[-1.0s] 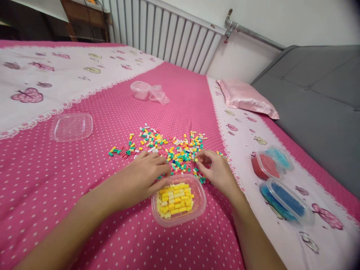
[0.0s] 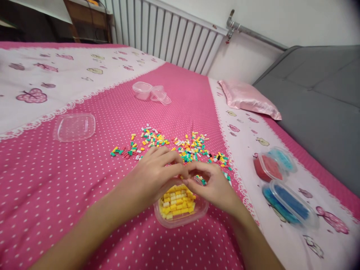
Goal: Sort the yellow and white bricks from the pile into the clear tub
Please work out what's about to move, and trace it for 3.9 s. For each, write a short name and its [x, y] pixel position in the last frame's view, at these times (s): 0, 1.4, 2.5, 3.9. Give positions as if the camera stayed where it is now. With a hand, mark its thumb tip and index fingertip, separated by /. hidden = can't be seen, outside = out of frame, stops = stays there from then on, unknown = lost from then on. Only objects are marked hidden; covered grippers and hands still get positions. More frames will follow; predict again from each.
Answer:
left hand: [185, 178]/[186, 178] [177, 170]/[178, 172] [180, 175]/[178, 177] [180, 175]/[178, 176]
right hand: [183, 181]/[179, 177] [184, 176]/[184, 167] [184, 175]/[183, 167] [184, 178]/[181, 170]

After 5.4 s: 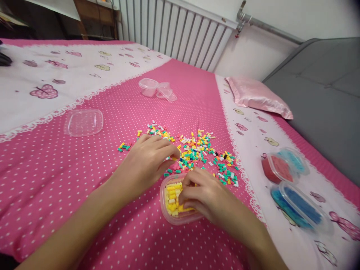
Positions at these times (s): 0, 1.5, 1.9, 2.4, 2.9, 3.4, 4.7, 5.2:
small yellow brick: [174, 158] [185, 179] [191, 172] [198, 154] [201, 161] [200, 159] hidden hidden
left hand: [174, 158]/[175, 162] [186, 180]/[186, 172] [177, 167]/[176, 165] [169, 159]/[173, 154] [128, 136]/[134, 137] [100, 135]/[107, 137] [141, 145]/[139, 147] [177, 170]/[180, 170]
right hand: [182, 201]/[182, 206] [188, 180]/[185, 180] [196, 173]/[193, 174] [205, 156]/[198, 154] [203, 160]/[198, 160] [202, 161]/[196, 157] [202, 161]/[200, 163] [202, 165]/[197, 165]

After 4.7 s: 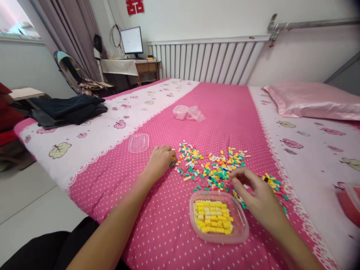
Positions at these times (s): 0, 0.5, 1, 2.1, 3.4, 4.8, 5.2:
small yellow brick: hidden [207, 180] [216, 199] [203, 178] hidden hidden hidden
left hand: [176, 158]/[174, 160] [207, 183]/[209, 184] [214, 202]/[216, 202] [202, 183]/[201, 182] [213, 199]/[214, 190] [217, 236]/[210, 229] [191, 176]/[190, 179]
right hand: [233, 178]/[231, 180] [231, 182]/[226, 181] [228, 201]/[222, 202] [220, 219]/[221, 229] [233, 213]/[235, 229] [218, 230]/[219, 231] [229, 209]/[223, 211]

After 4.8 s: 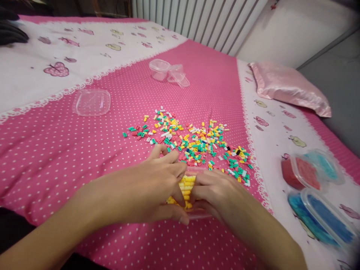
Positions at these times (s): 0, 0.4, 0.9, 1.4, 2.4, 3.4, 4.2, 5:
long yellow brick piece: hidden hidden hidden [197, 160] [201, 161] [201, 165] stops
left hand: [186, 214]/[179, 206] [161, 151]/[160, 154] [154, 136]/[154, 140] [195, 157]/[202, 158] [196, 160]/[198, 160] [196, 166]/[196, 170] [198, 162]/[200, 163] [200, 167]/[198, 168]
right hand: [187, 204]/[188, 206] [203, 185]/[195, 187] [203, 161]/[202, 166] [200, 163]/[200, 165] [203, 161]/[216, 150] [206, 165]/[216, 150] [207, 164]/[229, 148] [203, 170]/[232, 153]

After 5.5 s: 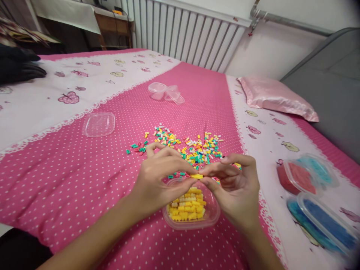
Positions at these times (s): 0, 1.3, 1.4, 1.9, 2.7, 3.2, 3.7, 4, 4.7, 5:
left hand: [198, 176]/[196, 175] [200, 181]/[195, 181] [199, 180]/[195, 181] [199, 183]/[194, 183] [196, 178]/[194, 181] [197, 177]/[194, 179] [196, 175]/[193, 174] [196, 174]/[194, 177] stops

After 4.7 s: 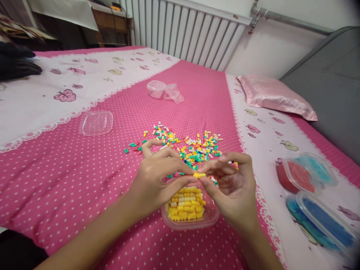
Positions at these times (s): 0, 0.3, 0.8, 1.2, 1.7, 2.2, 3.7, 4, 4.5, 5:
long yellow brick piece: [200, 175] [199, 175] [200, 175] [199, 174] [200, 175] [200, 176] [202, 177] [198, 173] [195, 173] [150, 155]
left hand: [194, 173]/[192, 177] [193, 174]/[191, 178] [196, 175]/[190, 177] [193, 171]/[192, 176] [193, 172]/[192, 178] [193, 172]/[192, 180] [193, 177]/[195, 184] [195, 173]/[194, 176] [190, 170]/[190, 173] [148, 156]/[148, 156]
right hand: [201, 178]/[221, 164] [200, 178]/[220, 162] [201, 176]/[222, 161] [201, 177]/[223, 161] [200, 177]/[222, 161] [200, 178]/[221, 162] [200, 178]/[221, 163] [202, 175]/[222, 160] [201, 173]/[220, 158] [205, 164]/[200, 160]

